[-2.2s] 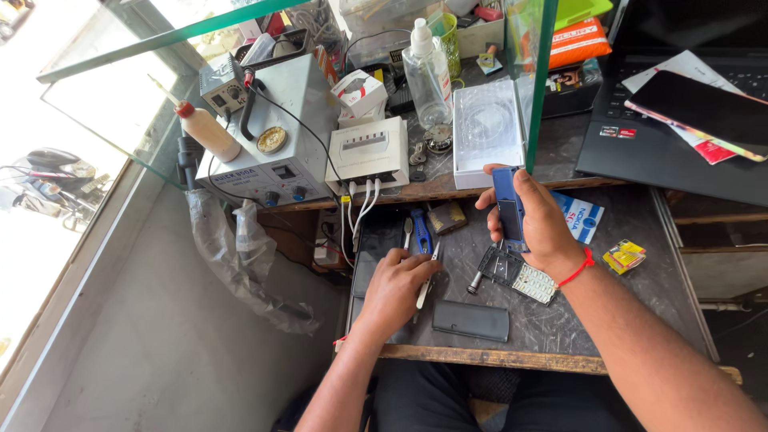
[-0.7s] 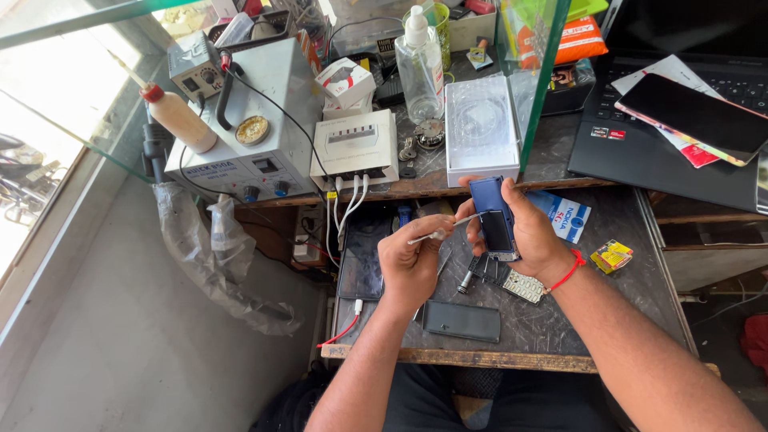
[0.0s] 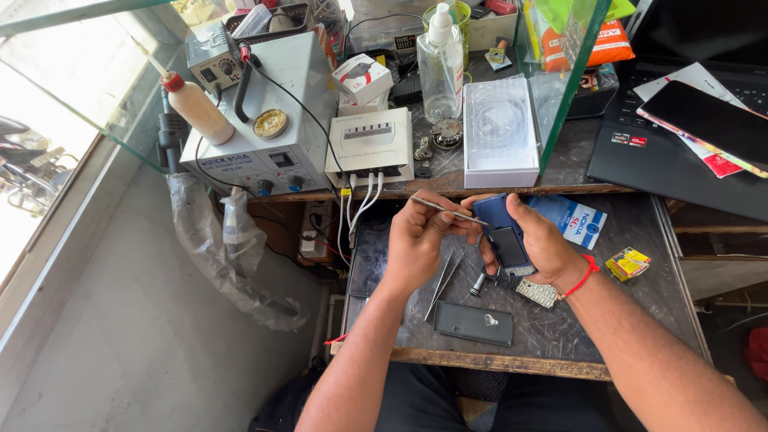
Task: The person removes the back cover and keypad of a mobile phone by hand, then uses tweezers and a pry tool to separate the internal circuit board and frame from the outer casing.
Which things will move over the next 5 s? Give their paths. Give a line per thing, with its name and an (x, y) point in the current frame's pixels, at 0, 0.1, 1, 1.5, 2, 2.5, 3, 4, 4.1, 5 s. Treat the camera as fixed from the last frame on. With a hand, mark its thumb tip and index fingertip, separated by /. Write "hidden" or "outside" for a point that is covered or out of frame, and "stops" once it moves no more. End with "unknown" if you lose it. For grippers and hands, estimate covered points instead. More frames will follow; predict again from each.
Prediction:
black phone battery: (509, 247) (509, 252) (508, 241) (503, 256) (503, 256) (508, 246) (437, 252) hidden hidden hidden
flat metal pry tool: (449, 211) (446, 211) (476, 238) (453, 210) (452, 209) (495, 244) (415, 231) (437, 260) (437, 262) (434, 284)
phone front cover with white keypad: (528, 288) (528, 288) (528, 288) (528, 288) (528, 288) (528, 288) (528, 288) (528, 288) (528, 288) (524, 321)
left hand: (448, 210)/(453, 209) (446, 210)/(450, 210) (477, 233)/(483, 227) (453, 208)/(452, 207) (451, 206)/(448, 206) (498, 256)/(494, 223) (434, 244)/(425, 235) (419, 264)/(424, 258) (427, 260)/(427, 254) (503, 343)/(509, 293)
right hand: (514, 193)/(465, 206) (512, 195)/(463, 210) (525, 187)/(477, 193) (509, 200)/(459, 219) (511, 199)/(460, 215) (515, 195)/(470, 202) (513, 197)/(470, 201) (476, 229)/(464, 212) (474, 229)/(465, 210) (502, 213)/(486, 189)

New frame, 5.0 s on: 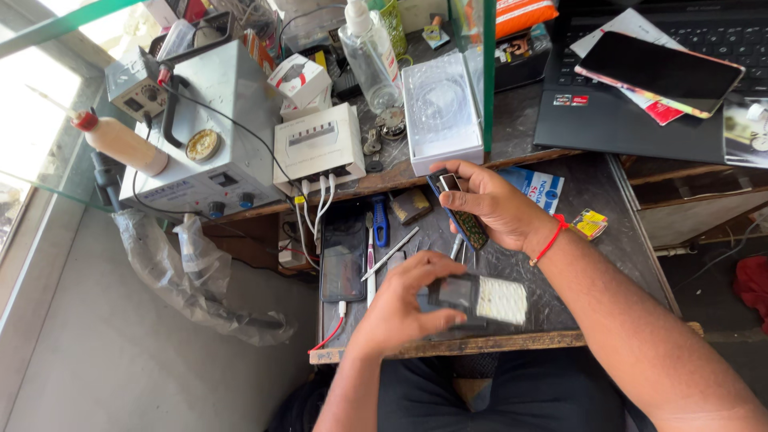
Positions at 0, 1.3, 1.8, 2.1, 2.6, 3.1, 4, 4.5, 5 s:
blue keypad phone body with circuit board: (458, 210) (429, 225) (436, 222) (434, 221) (434, 224) (434, 226) (431, 214) (435, 214) (436, 222)
phone front cover with white keypad: (479, 298) (388, 231) (410, 249) stops
white keypad dome sheet: hidden hidden hidden hidden (479, 12) (482, 4) (391, 177) (425, 195) (423, 212)
left hand: (460, 323)/(461, 273) (376, 194)/(389, 185) (395, 199)/(390, 193) (431, 86)/(428, 68) (462, 37)/(469, 5) (475, 2)/(476, 5) (388, 180)/(388, 170) (404, 209)/(412, 205) (426, 197)/(425, 196)
right hand: (444, 196)/(430, 174) (437, 201)/(419, 188) (443, 198)/(423, 184) (439, 193)/(420, 181) (433, 190)/(413, 172) (432, 191)/(415, 175) (433, 208)/(423, 170) (437, 195)/(428, 200) (431, 215)/(425, 215)

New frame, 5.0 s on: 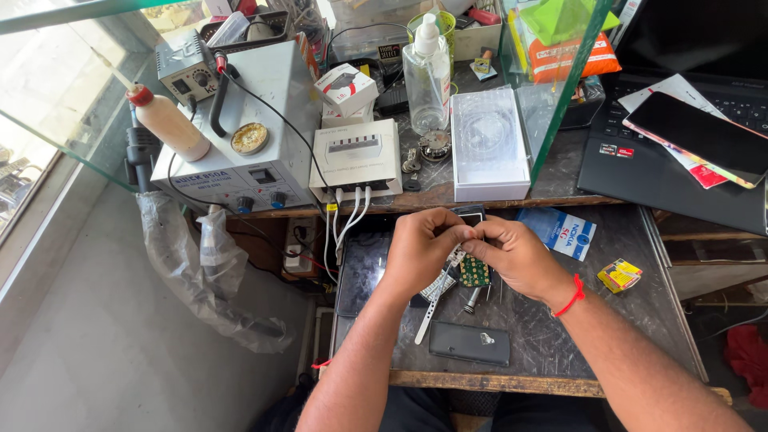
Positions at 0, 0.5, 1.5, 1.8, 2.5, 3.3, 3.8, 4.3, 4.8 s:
blue keypad phone body with circuit board: (473, 256) (480, 244) (478, 244) (476, 240) (489, 246) (477, 261) (477, 254) stops
white keypad dome sheet: (462, 244) (468, 225) (464, 225) (461, 226) (470, 234) (463, 253) (463, 237) (460, 229) (402, 373)
left hand: (471, 229)/(469, 228) (438, 209)/(449, 202) (472, 249)/(457, 239) (457, 243)/(457, 227) (464, 244)/(453, 237) (463, 235)/(454, 233) (459, 237)/(448, 235) (445, 238)/(451, 218) (388, 358)/(409, 389)
right hand: (468, 247)/(461, 246) (483, 225)/(470, 228) (481, 228)/(471, 233) (481, 222)/(474, 224) (486, 220)/(488, 237) (480, 235)/(465, 239) (483, 222)/(476, 237) (488, 216)/(465, 224) (487, 219)/(466, 229)

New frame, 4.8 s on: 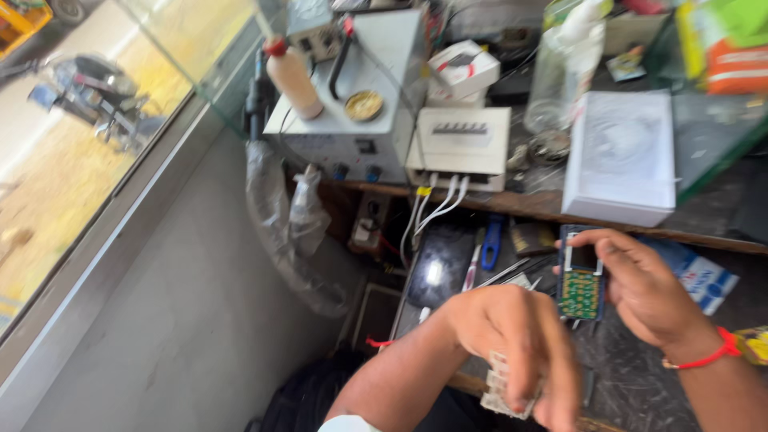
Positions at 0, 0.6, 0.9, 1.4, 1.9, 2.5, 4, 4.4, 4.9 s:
blue keypad phone body with circuit board: (581, 274) (575, 261) (598, 250) (599, 243) (593, 245) stops
white keypad dome sheet: (509, 386) (564, 269) (574, 260) (580, 268) stops
left hand: (497, 366)/(510, 405) (561, 242)/(570, 252) (574, 240)/(572, 243) (576, 250)/(571, 252) stops
right hand: (604, 240)/(572, 245) (595, 269)/(582, 223) (620, 256)/(617, 201) (625, 261)/(634, 193) (604, 279)/(634, 194) (588, 270)/(627, 196) (591, 269)/(625, 192) stops

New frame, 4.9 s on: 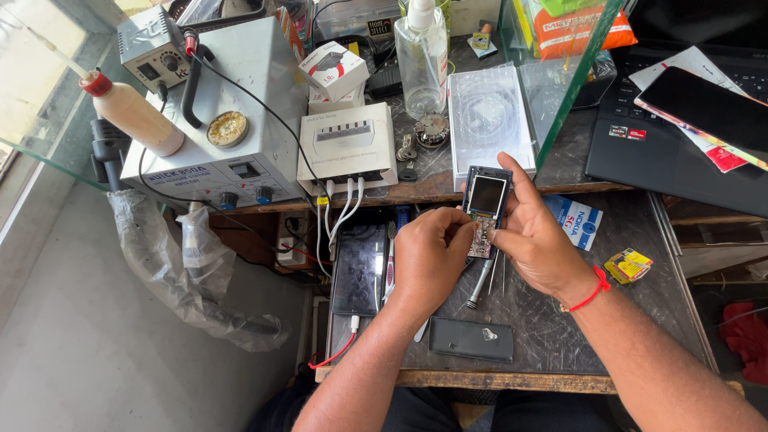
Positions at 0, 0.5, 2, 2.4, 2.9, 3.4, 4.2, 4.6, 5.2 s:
left hand: (470, 224)/(465, 224) (470, 225)/(465, 224) (480, 236)/(466, 220) (480, 236)/(466, 220) (478, 236)/(462, 222) (476, 237)/(462, 223) (475, 224)/(468, 238) (476, 224)/(468, 239) (470, 217)/(466, 233)
right hand: (487, 236)/(497, 153) (486, 235)/(496, 155) (495, 235)/(507, 152) (495, 234)/(507, 151) (484, 228)/(504, 153) (483, 227)/(503, 154) (481, 231)/(487, 166) (489, 227)/(487, 166) (490, 236)/(469, 190)

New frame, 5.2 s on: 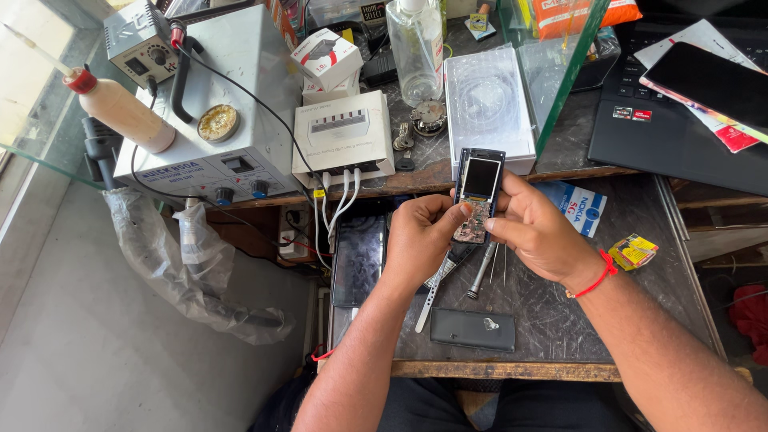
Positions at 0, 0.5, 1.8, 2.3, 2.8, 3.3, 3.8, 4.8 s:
left hand: (469, 204)/(465, 221) (470, 205)/(464, 218) (472, 207)/(462, 227) (477, 206)/(464, 223) (480, 210)/(469, 219) (479, 210)/(468, 221) (476, 209)/(464, 229) (484, 217)/(474, 222)

